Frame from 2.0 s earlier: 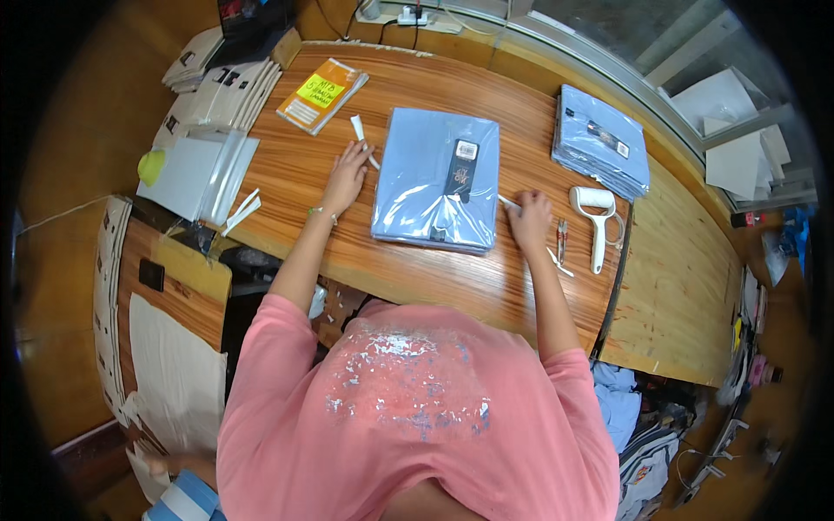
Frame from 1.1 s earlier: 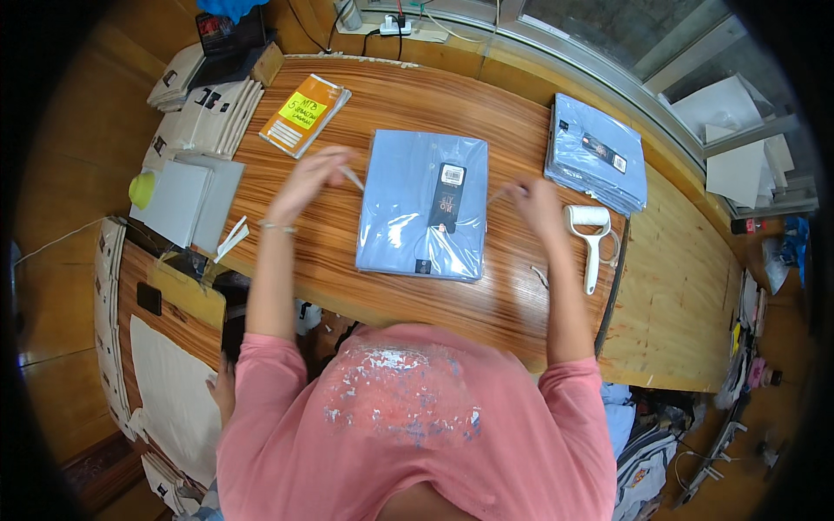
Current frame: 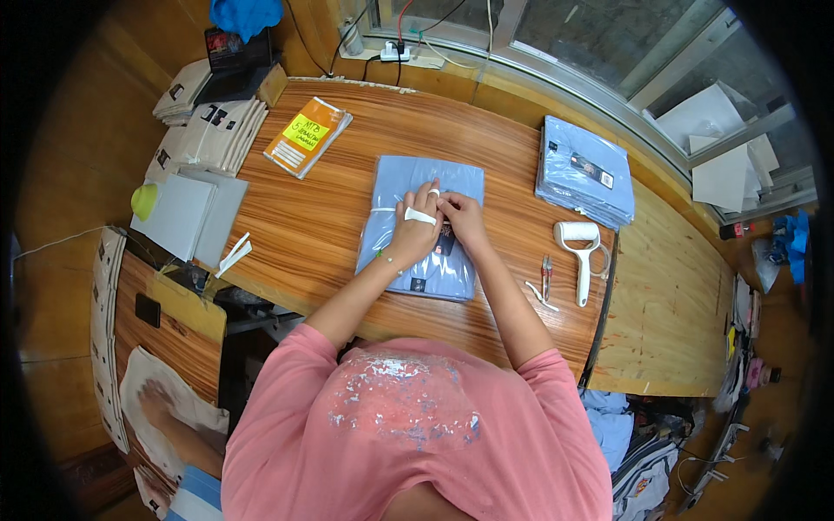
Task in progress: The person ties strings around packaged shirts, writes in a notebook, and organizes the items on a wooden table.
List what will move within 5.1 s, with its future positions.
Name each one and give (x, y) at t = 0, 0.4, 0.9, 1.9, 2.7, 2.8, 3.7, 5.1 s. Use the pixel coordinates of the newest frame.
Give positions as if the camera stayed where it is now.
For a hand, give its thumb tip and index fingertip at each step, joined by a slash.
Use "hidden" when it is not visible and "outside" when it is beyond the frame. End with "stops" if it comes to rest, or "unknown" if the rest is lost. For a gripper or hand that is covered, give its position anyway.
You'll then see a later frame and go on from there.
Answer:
stack of packaged blue shirts: (424, 225) (422, 231) (419, 239) (420, 244) stops
white tying string: (421, 215) (427, 212) (430, 221) (428, 232) (464, 256) (468, 258) (460, 260) (432, 247)
left hand: (441, 213)/(437, 185) (448, 218)/(444, 210) (447, 219)/(440, 224) (444, 228)/(437, 229) (472, 241)/(464, 249) (470, 260)/(466, 253) (465, 258)/(466, 259) (350, 285)/(317, 272)
right hand: (438, 199)/(434, 201) (457, 209)/(458, 220) (445, 240)/(454, 237) (454, 248)/(457, 245) (504, 272)/(502, 273) (501, 271)/(499, 275) (453, 284)/(456, 285) (459, 294)/(464, 286)

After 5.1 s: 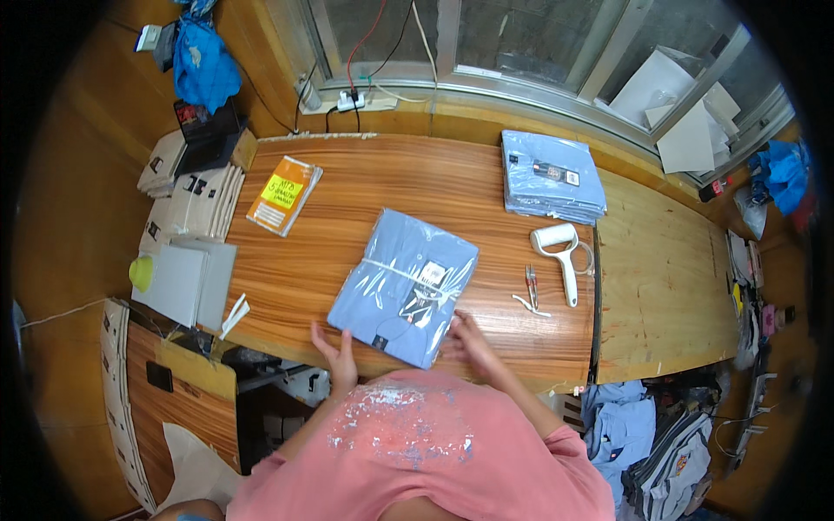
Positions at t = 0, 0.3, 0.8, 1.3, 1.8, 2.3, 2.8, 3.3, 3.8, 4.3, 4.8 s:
stack of packaged blue shirts: (405, 287) (425, 233) (431, 159) stops
white tying string: (417, 281) (434, 232) (438, 167) stops
packaged blue shirt: (553, 171) (553, 171) (552, 170) (496, 209) (400, 305) (390, 308) hidden hidden hidden hidden hidden
packaged blue shirt: hidden hidden hidden (555, 175) (555, 175) (497, 224) (406, 309) (396, 309) (398, 306) (401, 303) (393, 307)
packaged blue shirt: hidden hidden hidden hidden hidden (554, 174) (554, 174) (577, 192) (587, 196) (623, 213) (542, 220)
left hand: (345, 330)/(314, 323) (329, 257)/(315, 250) (391, 284)/(369, 258) (409, 282)/(410, 260) (354, 291)/(354, 273) (318, 292)/(345, 284) (360, 299)/(351, 281) (346, 302)/(354, 296) (347, 295)/(356, 290) (352, 291)/(362, 288) (354, 288)/(350, 265)
right hand: (451, 320)/(456, 312) (425, 277)/(436, 268) (559, 209)/(553, 173) (504, 244)/(507, 235) (567, 208)/(562, 179) (492, 243)/(494, 236) (555, 202)/(569, 197) (624, 213)/(622, 210) (631, 214)/(626, 214) (635, 224)/(633, 219) (606, 212)/(594, 199)

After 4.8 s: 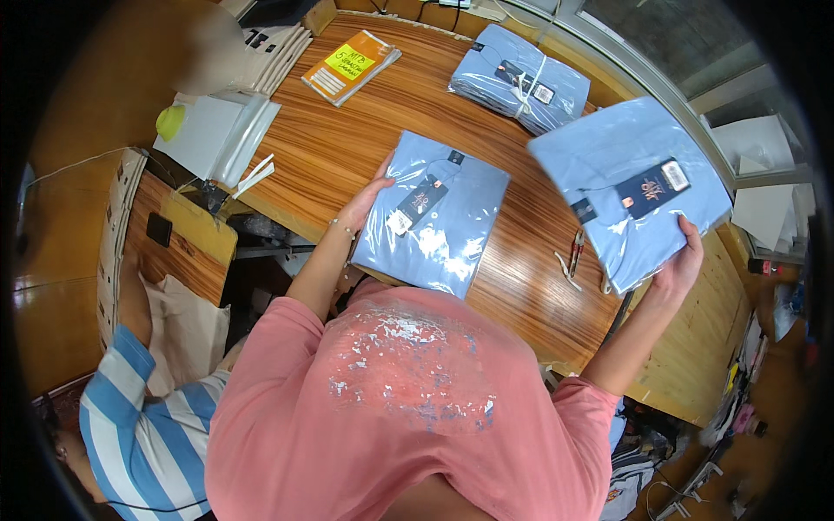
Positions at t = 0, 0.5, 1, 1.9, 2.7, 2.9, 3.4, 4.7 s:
packaged blue shirt: (433, 212) (394, 194) (294, 165) (325, 145) hidden hidden hidden hidden
packaged blue shirt: (631, 190) (613, 215) (633, 249) (624, 264) (462, 204) (420, 213) stops
packaged blue shirt: (629, 158) (629, 158) (629, 158) (629, 158) (629, 158) (629, 158) (627, 166) (611, 217)
white tying string: (637, 167) (637, 167) (637, 167) (637, 167) (637, 167) (637, 167) (637, 167) (591, 187)
left hand: (395, 181)/(398, 156) (360, 171)/(356, 153) (251, 149)/(241, 135) (298, 112)/(303, 85) (366, 160)/(388, 168) (379, 181)/(383, 168) (391, 194)/(380, 164) (547, 214)/(557, 199)
right hand: (680, 218)/(673, 200) (653, 241)/(648, 223) (661, 277)/(667, 259) (652, 293)/(658, 275) (517, 226)/(508, 201) (464, 227)/(469, 206) (646, 195)/(656, 201) (627, 256)/(624, 230)

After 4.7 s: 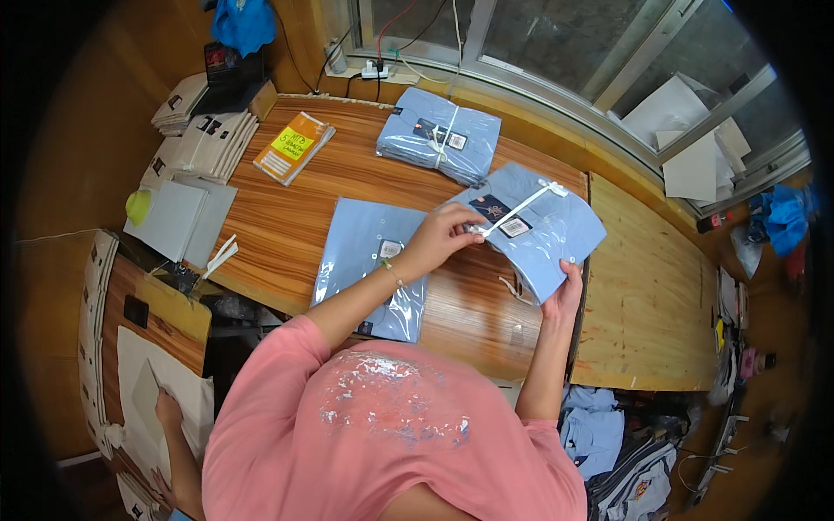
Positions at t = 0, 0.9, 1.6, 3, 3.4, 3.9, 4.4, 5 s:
packaged blue shirt: (528, 224) (372, 266) (374, 267) (461, 249) (503, 257) (482, 246) (371, 240) (379, 269)
white tying string: (516, 210) (375, 249) (432, 265) (323, 250) (276, 231) stops
left hand: (478, 241)/(483, 226) (316, 242)/(320, 242) (399, 263)/(396, 260) (340, 255)/(337, 247) (330, 208)/(311, 163) (418, 201)/(440, 208) (327, 237)/(325, 221) (317, 257)/(310, 236)
right hand: (563, 259)/(557, 239) (428, 339)/(420, 338) (489, 261)/(488, 266) (515, 270)/(508, 262) (546, 289)/(548, 269) (559, 287)/(538, 250) (433, 263)/(433, 246) (431, 295)/(446, 276)

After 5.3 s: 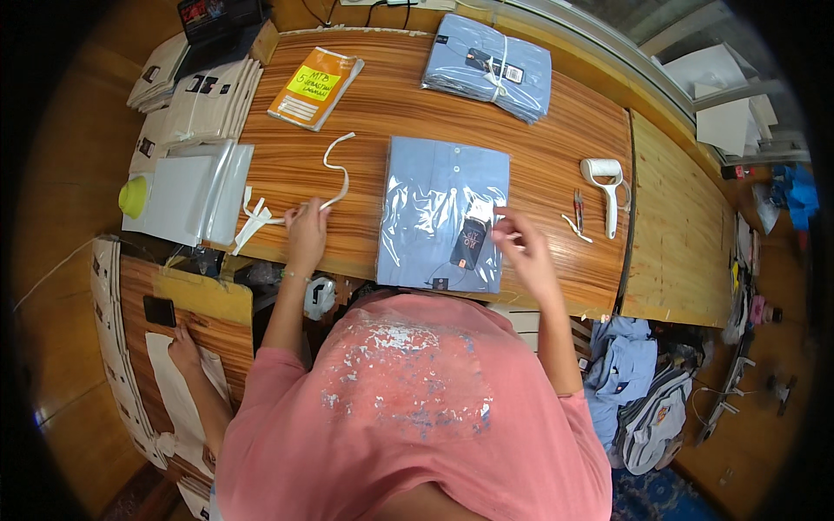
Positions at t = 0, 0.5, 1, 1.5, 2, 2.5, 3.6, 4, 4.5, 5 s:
white tying string: (335, 199) (395, 203) (376, 158) (362, 231) (348, 237) stops
left hand: (334, 213)/(323, 203) (324, 212)/(325, 220) (362, 165)/(350, 171) (340, 242)/(330, 245) (444, 209)/(448, 179) (442, 210)/(448, 182) (429, 192)/(434, 165) (440, 190)/(442, 164) (442, 190)/(442, 164) (438, 146)/(429, 121)
right hand: (493, 237)/(495, 209) (537, 196)/(530, 186) (510, 174)/(509, 176) (508, 245)/(505, 242) (446, 207)/(452, 174) (446, 211)/(455, 178) (461, 197)/(464, 164) (449, 198)/(453, 173) (449, 196)/(451, 172) (472, 163)/(474, 139)

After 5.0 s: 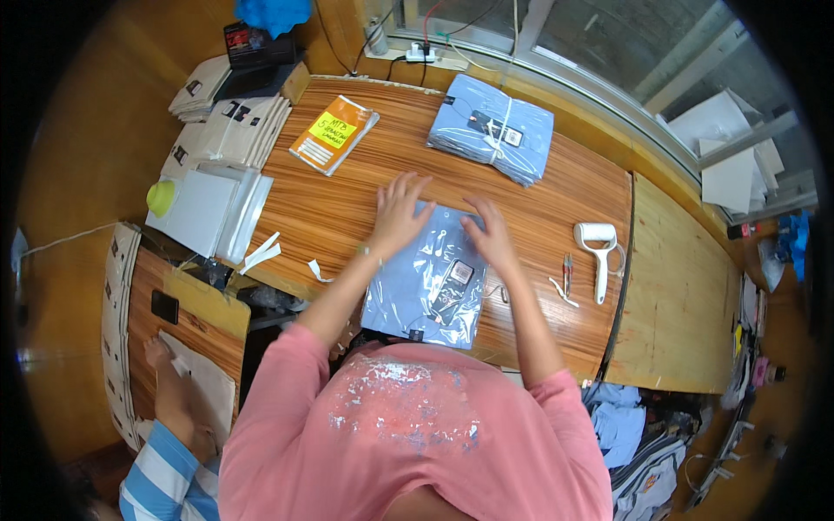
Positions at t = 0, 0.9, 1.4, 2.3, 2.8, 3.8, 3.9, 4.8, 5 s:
white tying string: (323, 277) (323, 277) (323, 277) (323, 277) (323, 277) (363, 251) (356, 242) (447, 259) (446, 257)
left hand: (433, 204)/(427, 179) (396, 209)/(405, 215) (348, 288)/(353, 279) (378, 316)/(382, 300) (385, 322)/(380, 289) (351, 244)/(344, 244) (332, 230)/(327, 233) (448, 266)/(448, 265) (448, 271)/(447, 266)
right hand: (462, 223)/(468, 199) (488, 233)/(487, 229) (494, 306)/(502, 290) (462, 330)/(481, 297) (461, 329)/(486, 294) (520, 277)/(521, 279) (507, 278)/(509, 278) (464, 261)/(464, 260) (454, 261)/(455, 263)

